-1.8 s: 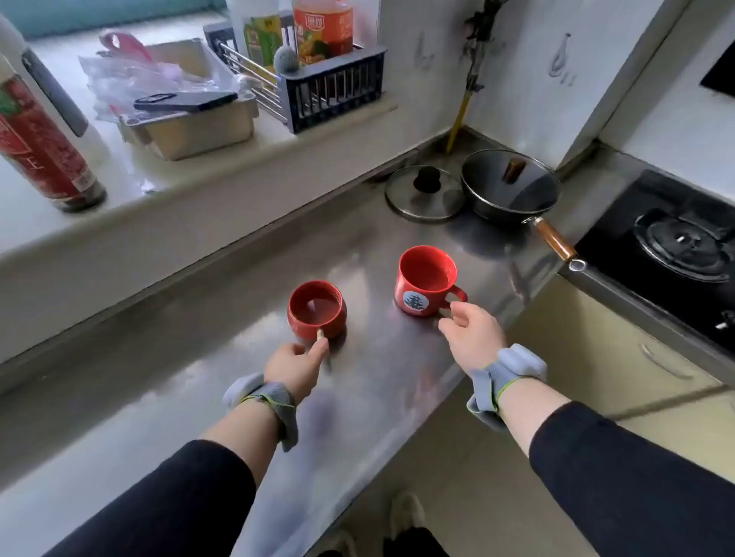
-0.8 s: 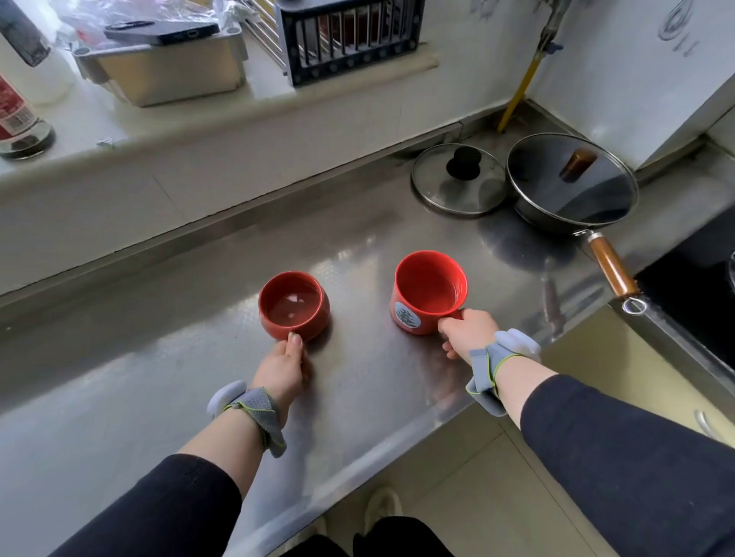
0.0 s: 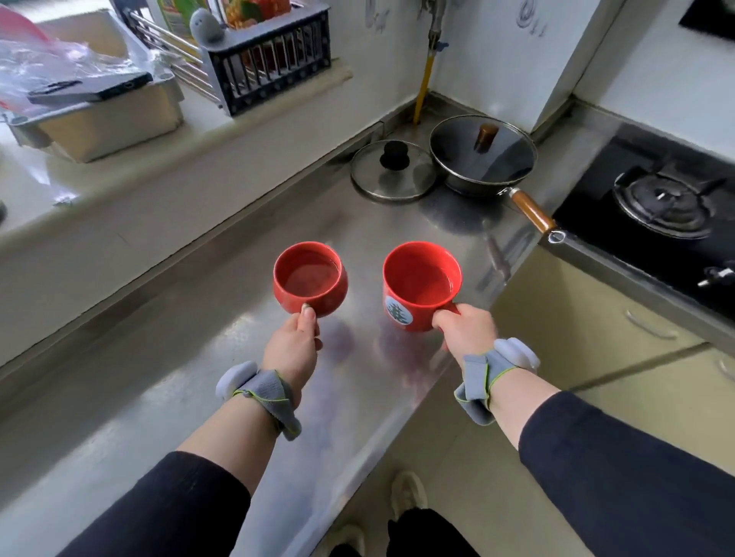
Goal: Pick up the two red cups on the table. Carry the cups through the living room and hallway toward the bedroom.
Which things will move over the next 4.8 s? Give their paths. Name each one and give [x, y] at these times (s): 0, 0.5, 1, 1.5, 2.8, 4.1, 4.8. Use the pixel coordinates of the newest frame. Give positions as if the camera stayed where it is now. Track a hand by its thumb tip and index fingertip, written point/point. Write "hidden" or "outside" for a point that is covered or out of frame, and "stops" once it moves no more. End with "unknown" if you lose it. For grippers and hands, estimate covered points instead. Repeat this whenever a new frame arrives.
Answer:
round red cup: [310, 279] [436, 313] outside hidden hidden hidden hidden
red mug with round emblem: [420, 285] [543, 389] outside hidden hidden hidden hidden
left hand: [305, 305]/[320, 327] [418, 336]/[412, 372] outside unknown
right hand: [434, 320]/[431, 326] [545, 447]/[552, 457] outside unknown

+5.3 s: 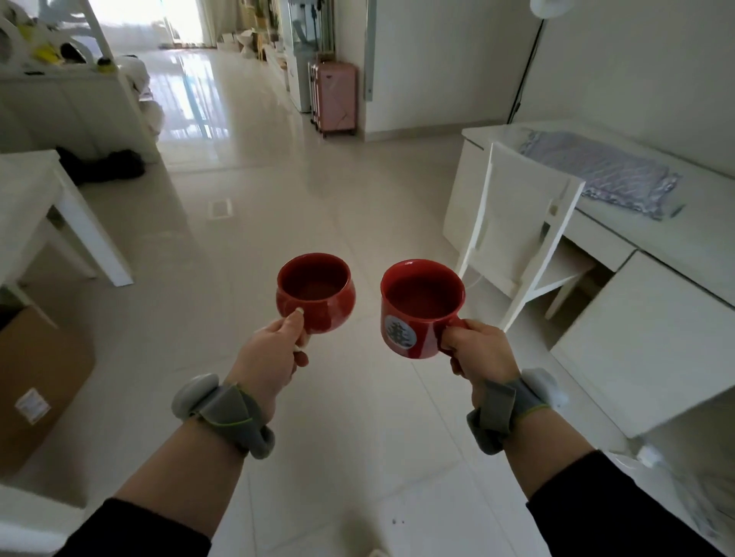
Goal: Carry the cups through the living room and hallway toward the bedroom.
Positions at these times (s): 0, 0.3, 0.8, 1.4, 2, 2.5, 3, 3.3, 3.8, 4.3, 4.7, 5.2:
round red cup: [316, 293] [323, 217] [329, 141] [356, 99] [365, 76] [385, 65] [397, 55] [404, 50] [424, 48] [436, 43] [448, 41] [466, 36]
red mug with round emblem: [421, 308] [405, 232] [385, 161] [397, 114] [397, 90] [412, 76] [421, 68] [426, 65] [443, 57] [453, 51] [463, 49] [481, 44]
left hand: [297, 311]/[311, 333] [309, 227]/[319, 241] [319, 149]/[323, 160] [348, 103]/[352, 112] [359, 78]/[361, 86] [379, 66]/[381, 74] [392, 56]/[393, 62] [399, 52]/[400, 56] [419, 49]/[420, 55] [432, 44]/[432, 49] [444, 41]/[444, 46] [462, 37]/[462, 40]
right hand: [441, 339]/[438, 342] [420, 254]/[416, 253] [394, 177]/[391, 176] [403, 126]/[401, 124] [400, 100]/[398, 98] [416, 84]/[415, 81] [423, 77]/[422, 74] [428, 73]/[427, 69] [445, 64]/[444, 63] [453, 57]/[453, 56] [463, 54]/[463, 53] [481, 50]/[481, 47]

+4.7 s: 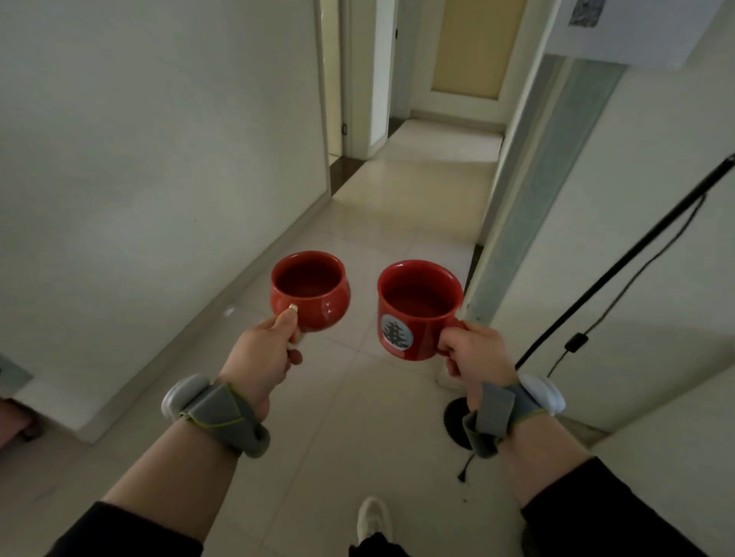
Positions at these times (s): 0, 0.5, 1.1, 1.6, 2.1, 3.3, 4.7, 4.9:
round red cup: [310, 291] [321, 182] [320, 119] [341, 88] [351, 71] [382, 45] [414, 32] [417, 30]
red mug with round emblem: [419, 309] [397, 197] [375, 139] [385, 103] [386, 82] [404, 54] [433, 39] [435, 36]
left hand: [288, 304]/[304, 330] [307, 189]/[315, 202] [311, 124]/[314, 135] [333, 91]/[338, 99] [343, 71]/[346, 81] [376, 46]/[377, 52] [409, 31]/[411, 38] [413, 30]/[414, 36]
right hand: [443, 343]/[449, 347] [413, 222]/[418, 218] [383, 157]/[382, 153] [391, 115]/[390, 114] [390, 92]/[389, 92] [407, 60]/[406, 60] [435, 44]/[435, 44] [438, 41]/[437, 41]

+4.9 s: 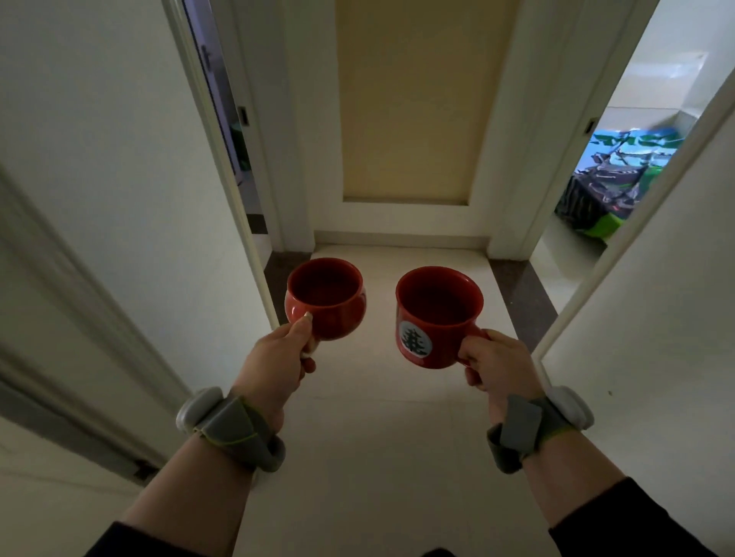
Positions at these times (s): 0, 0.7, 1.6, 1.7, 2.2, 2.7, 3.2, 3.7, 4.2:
round red cup: [325, 299] [351, 172] [287, 115] [281, 107] [249, 94] [205, 88] [154, 77] [91, 78] [18, 78]
red mug with round emblem: [438, 317] [412, 181] [329, 120] [320, 113] [283, 99] [238, 87] [184, 77] [125, 82] [55, 84]
left hand: [302, 311]/[316, 329] [342, 180]/[348, 196] [281, 118]/[288, 127] [276, 112]/[284, 123] [245, 97]/[251, 103] [202, 89]/[206, 99] [154, 79]/[161, 88] [91, 81]/[101, 89] [19, 83]/[33, 89]
right hand: [461, 350]/[464, 360] [429, 197]/[427, 196] [342, 128]/[341, 127] [333, 121]/[332, 120] [296, 107]/[294, 103] [251, 93]/[249, 91] [198, 83]/[197, 82] [140, 88]/[135, 85] [72, 88]/[70, 87]

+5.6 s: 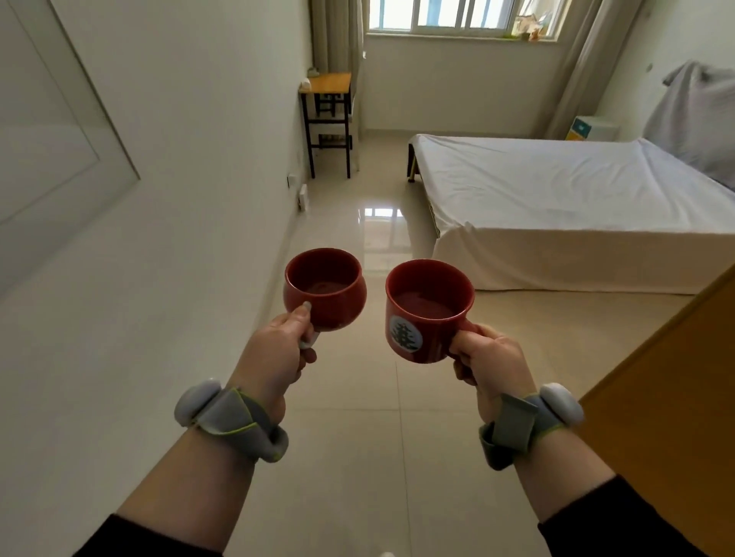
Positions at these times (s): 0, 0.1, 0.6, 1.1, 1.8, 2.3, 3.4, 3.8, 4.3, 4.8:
round red cup: [325, 288] [328, 268] [324, 179] [320, 135] [327, 93] [326, 76] [347, 54] [358, 51] [371, 45] [380, 39]
red mug with round emblem: [428, 310] [424, 289] [391, 198] [375, 155] [368, 104] [358, 87] [369, 64] [378, 62] [390, 53] [398, 48]
left hand: [303, 306]/[315, 334] [308, 279]/[322, 304] [308, 185]/[317, 203] [308, 140]/[313, 152] [319, 98]/[321, 107] [318, 79]/[319, 86] [342, 57]/[341, 61] [353, 54]/[353, 57] [366, 47]/[367, 49] [376, 40]/[377, 44]
right hand: [451, 348]/[446, 342] [446, 318]/[441, 312] [405, 220]/[402, 215] [384, 170]/[382, 167] [375, 116]/[374, 113] [363, 97]/[362, 94] [372, 71]/[370, 69] [381, 68]/[380, 67] [392, 58]/[391, 58] [399, 54]/[397, 52]

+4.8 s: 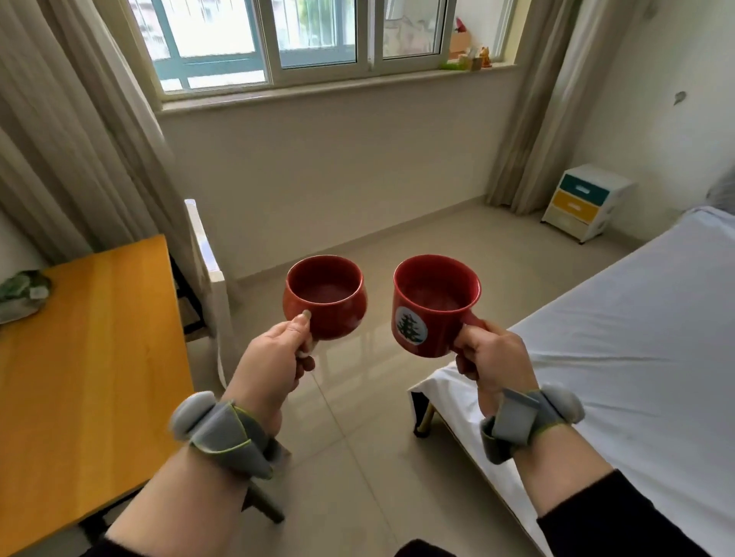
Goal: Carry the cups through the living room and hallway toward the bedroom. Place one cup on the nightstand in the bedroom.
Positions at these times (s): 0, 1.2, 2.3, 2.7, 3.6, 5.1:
round red cup: [325, 296] [401, 128] [501, 94] [525, 84] [584, 80] [607, 130]
red mug with round emblem: [435, 306] [451, 143] [539, 111] [559, 105] [611, 99] [626, 148]
left hand: [302, 310]/[317, 331] [390, 130]/[393, 145] [493, 96]/[488, 103] [519, 86]/[512, 91] [576, 83]/[571, 87] [600, 131]/[599, 135]
right hand: [456, 341]/[458, 345] [454, 160]/[452, 159] [538, 125]/[536, 122] [555, 117]/[553, 113] [606, 107]/[606, 108] [620, 153]/[621, 153]

